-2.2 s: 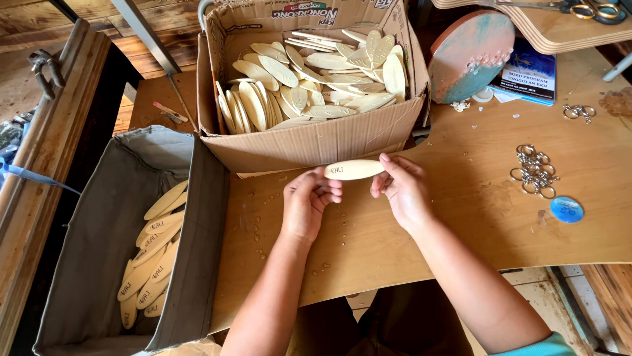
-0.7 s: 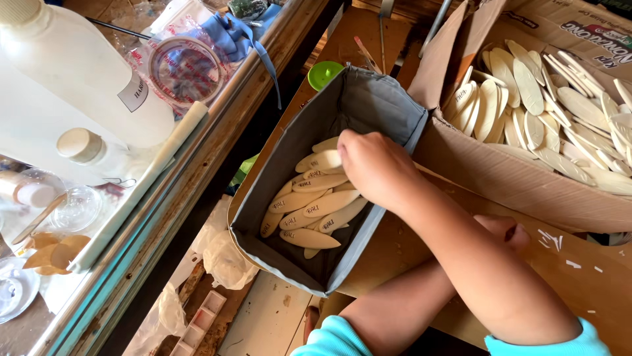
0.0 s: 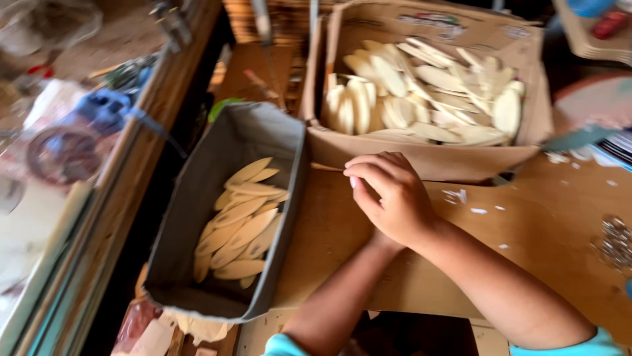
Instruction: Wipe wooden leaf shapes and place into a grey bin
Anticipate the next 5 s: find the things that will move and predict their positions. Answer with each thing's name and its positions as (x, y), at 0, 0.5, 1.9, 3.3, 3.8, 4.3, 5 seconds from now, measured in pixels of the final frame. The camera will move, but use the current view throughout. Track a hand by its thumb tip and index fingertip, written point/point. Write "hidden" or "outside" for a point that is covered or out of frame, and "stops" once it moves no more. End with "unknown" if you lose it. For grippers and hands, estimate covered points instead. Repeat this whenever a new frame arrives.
oval wooden leaf shape with printed text: hidden hidden (316, 133) (368, 237) (383, 244) (377, 251) (376, 254)
left hand: (432, 211)/(420, 220) (378, 220)/(374, 226) (363, 232)/(361, 241) (356, 248)/(356, 244) (364, 244)/(370, 241) (356, 247)/(370, 240) (355, 248)/(369, 245)
right hand: (356, 176)/(347, 178) (381, 126)/(374, 122) (344, 139)/(334, 131) (366, 254)/(367, 246) (396, 249)/(399, 227) (399, 246)/(394, 235) (391, 245)/(388, 238)

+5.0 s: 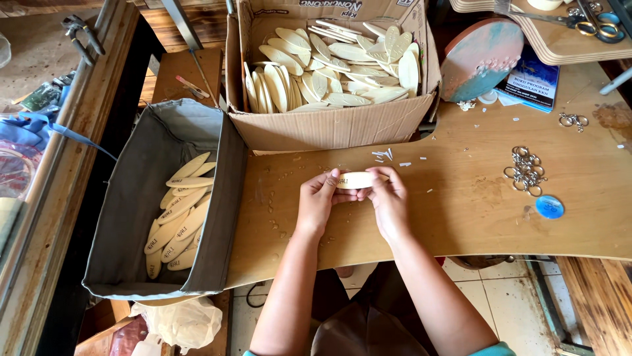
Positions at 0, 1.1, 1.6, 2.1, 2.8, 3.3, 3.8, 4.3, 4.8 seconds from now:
left hand: (338, 171)/(350, 172) (345, 175)/(354, 173) (343, 174)/(353, 171) (338, 172)/(349, 172) (337, 171)/(348, 171) (339, 173)/(349, 178) (332, 171)/(347, 182) (352, 180)/(348, 180) (343, 176)/(351, 178)

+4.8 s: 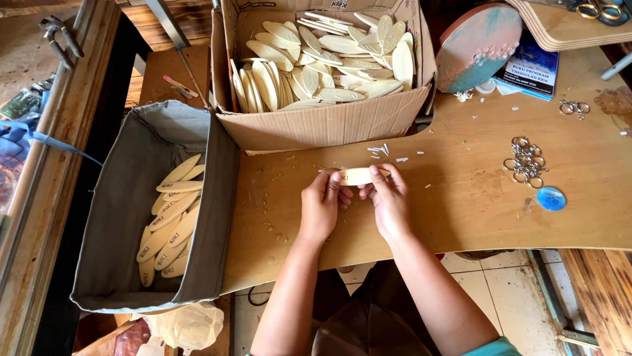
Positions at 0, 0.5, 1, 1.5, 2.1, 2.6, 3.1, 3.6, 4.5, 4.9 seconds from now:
left hand: (337, 174)/(345, 175) (350, 181)/(349, 178) (348, 182)/(351, 178) (347, 181)/(348, 179) (331, 172)/(341, 184) (346, 179)/(344, 185) (342, 175)/(346, 184) stops
right hand: (373, 168)/(369, 169) (370, 173)/(373, 169) (364, 175)/(372, 170) (362, 176)/(370, 170) (368, 172)/(366, 171) (370, 170)/(367, 169) (373, 169)/(367, 170) (373, 166)/(368, 168) (374, 166)/(369, 168) (361, 172)/(365, 169)

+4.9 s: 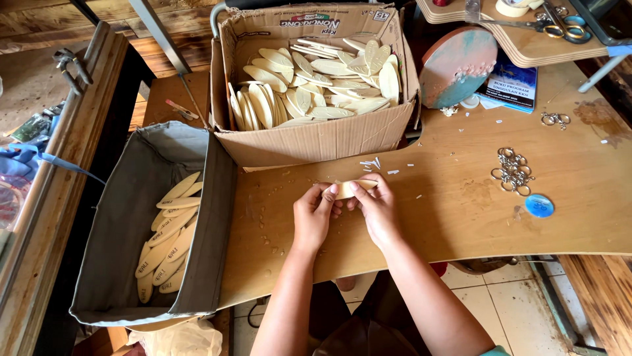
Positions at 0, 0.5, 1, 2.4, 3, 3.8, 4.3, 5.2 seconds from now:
left hand: (335, 186)/(339, 192) (334, 186)/(339, 194) (331, 185)/(336, 195) (346, 195)/(332, 189) (326, 183)/(331, 196) (337, 189)/(333, 189) (326, 184)/(335, 186) (330, 190)/(335, 179)
right hand: (353, 184)/(357, 181) (367, 176)/(359, 181) (349, 187)/(355, 181) (359, 185)/(355, 181) (356, 185)/(351, 182) (362, 183)/(357, 180) (363, 181)/(359, 180) (370, 180)/(365, 181)

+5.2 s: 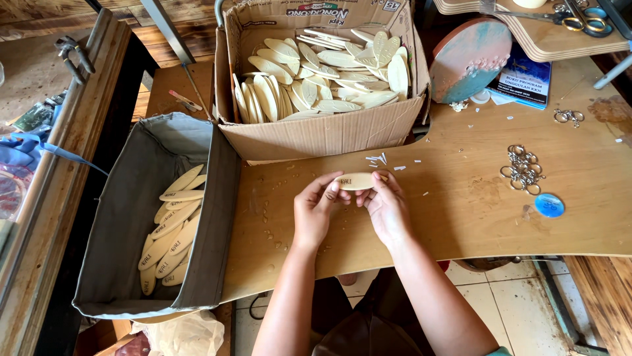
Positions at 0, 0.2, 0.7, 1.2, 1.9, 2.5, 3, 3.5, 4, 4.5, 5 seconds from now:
oval wooden leaf shape with printed text: (358, 181) (361, 183) (362, 183) (359, 179) (352, 180) (352, 181) (360, 178) (368, 180) (364, 182) (364, 183) (371, 184)
left hand: (335, 184)/(341, 173) (348, 192)/(341, 174) (353, 195)/(343, 178) (335, 186)/(337, 173) (329, 183)/(334, 173) (328, 183)/(333, 171) (338, 186)/(339, 170) (352, 195)/(354, 183) (346, 193)/(350, 184) (349, 194)/(349, 187) (353, 194)/(350, 186)
right hand: (376, 175)/(372, 176) (378, 175)/(374, 177) (363, 182)/(371, 172) (360, 183)/(367, 168) (380, 176)/(365, 166) (375, 178)/(364, 164) (394, 169)/(373, 163) (359, 186)/(371, 168) (390, 168)/(372, 169) (386, 170)/(367, 168) (410, 167)/(372, 169)

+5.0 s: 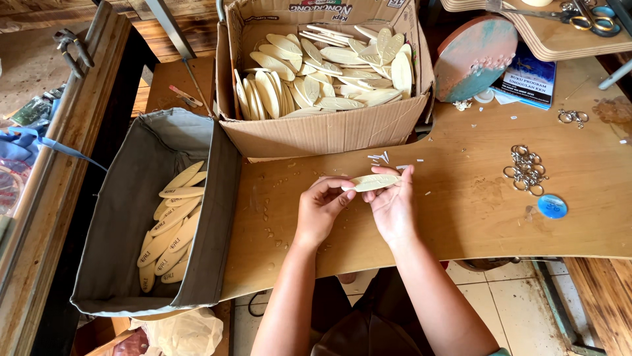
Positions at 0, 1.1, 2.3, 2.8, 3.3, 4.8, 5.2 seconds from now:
oval wooden leaf shape with printed text: (373, 182) (361, 185) (358, 178) (355, 172) stops
left hand: (355, 193)/(352, 184) (338, 177)/(339, 175) (350, 181)/(344, 172) (336, 149)/(348, 165) (344, 160)/(352, 167) (350, 160)/(354, 163) (349, 161)/(353, 163)
right hand: (413, 166)/(374, 167) (361, 184)/(361, 178) (362, 171)/(358, 168) (367, 164)/(356, 161) (359, 176)/(355, 161) (364, 172)/(358, 161) (369, 165)/(358, 160)

